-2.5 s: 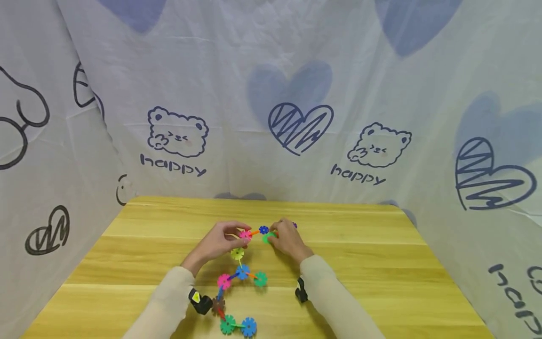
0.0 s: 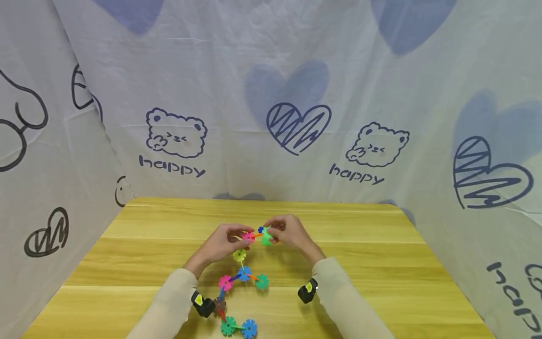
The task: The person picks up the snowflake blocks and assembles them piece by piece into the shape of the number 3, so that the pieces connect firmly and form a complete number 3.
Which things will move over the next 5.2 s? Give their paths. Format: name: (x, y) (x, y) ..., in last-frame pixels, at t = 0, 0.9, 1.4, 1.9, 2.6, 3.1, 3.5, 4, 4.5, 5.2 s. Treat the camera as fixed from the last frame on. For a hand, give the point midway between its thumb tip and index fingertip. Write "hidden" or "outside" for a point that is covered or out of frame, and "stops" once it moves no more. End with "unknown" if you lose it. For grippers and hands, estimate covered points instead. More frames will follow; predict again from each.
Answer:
multicolored snowflake block chain: (244, 274) (244, 271) (242, 272) (244, 273) (247, 280) stops
light green snowflake block: (267, 234) (267, 235) (267, 237) (266, 236) (260, 235) (254, 234) stops

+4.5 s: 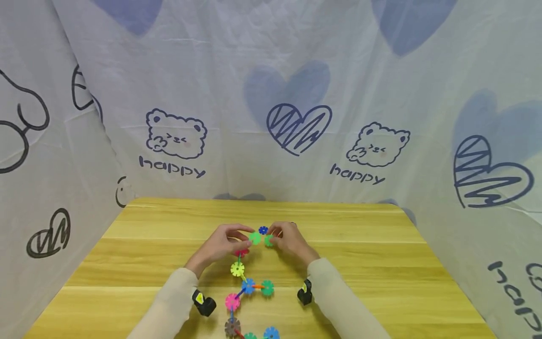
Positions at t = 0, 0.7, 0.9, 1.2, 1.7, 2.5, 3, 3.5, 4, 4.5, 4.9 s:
multicolored snowflake block chain: (248, 285) (250, 284) (251, 283) (252, 283) (253, 284) (256, 285) stops
green snowflake block: (268, 241) (268, 233) (265, 234) (265, 234) (265, 235) (266, 235) (265, 235) (260, 235) (260, 236) stops

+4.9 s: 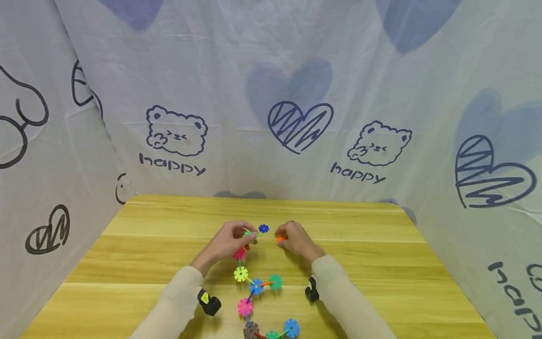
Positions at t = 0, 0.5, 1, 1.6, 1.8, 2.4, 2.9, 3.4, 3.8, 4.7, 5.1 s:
light green snowflake block: (248, 235) (248, 236) (246, 235) (247, 235) (247, 235) (248, 235) (246, 236) (245, 234) (240, 235) (235, 246) (236, 247)
orange snowflake block: (280, 239) (282, 239) (280, 236) (274, 234) (272, 234) (268, 237) (266, 236) (263, 236) (258, 234) (251, 236) (252, 237)
right hand: (274, 237) (277, 235) (276, 229) (270, 227) (268, 227) (264, 228) (263, 229) (261, 228) (271, 213) (265, 225) (260, 230)

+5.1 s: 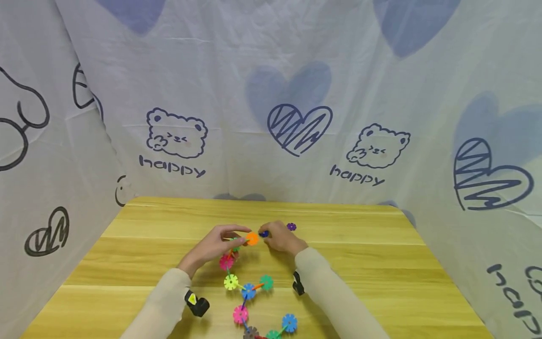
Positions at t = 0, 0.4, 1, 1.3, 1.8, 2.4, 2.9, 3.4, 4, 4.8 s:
multicolored snowflake block chain: (249, 292) (249, 293) (251, 297) (252, 295) (252, 292) (255, 290) (257, 291) (260, 290) stops

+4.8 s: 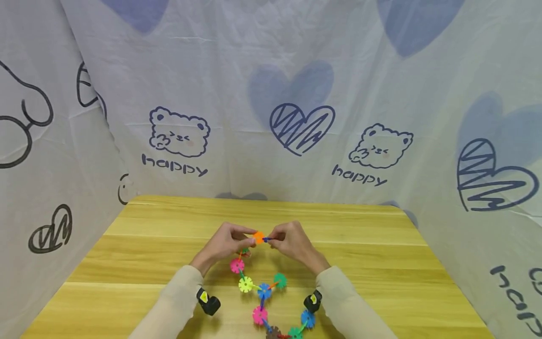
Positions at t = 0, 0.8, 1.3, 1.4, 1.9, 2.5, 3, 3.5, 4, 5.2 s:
purple snowflake block: hidden hidden hidden hidden (293, 226) (294, 231) (293, 236) (293, 242) (284, 239) (277, 241)
right hand: (266, 238) (266, 237) (270, 238) (273, 235) (293, 222) (287, 228) (288, 233) (288, 236) (280, 236) (273, 235)

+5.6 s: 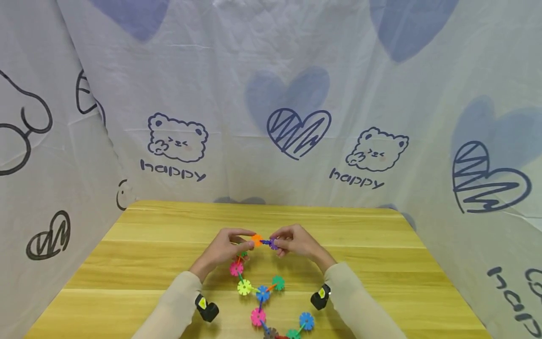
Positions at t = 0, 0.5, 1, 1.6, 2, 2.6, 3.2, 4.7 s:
multicolored snowflake block chain: (263, 295) (265, 292) (262, 286) (260, 270) (260, 260) (261, 261) (266, 256) (271, 247)
light green snowflake block: (244, 253) (243, 253) (240, 250) (229, 246) (227, 247) (225, 250) (223, 251) (229, 235)
orange snowflake block: (257, 241) (254, 241) (251, 235) (233, 230) (225, 229) (226, 236) (228, 241) (223, 251)
dark blue snowflake block: (266, 243) (264, 241) (260, 237) (241, 228) (233, 228) (232, 232) hidden (226, 260)
purple snowflake block: (274, 244) (271, 243) (268, 238) (248, 227) (240, 225) (238, 228) (233, 229) (229, 267)
left hand: (255, 236) (252, 235) (249, 232) (233, 226) (227, 225) (229, 234) (227, 243) (232, 226)
right hand: (271, 238) (268, 236) (271, 230) (276, 259) (280, 272) (284, 271) (291, 260) (293, 237)

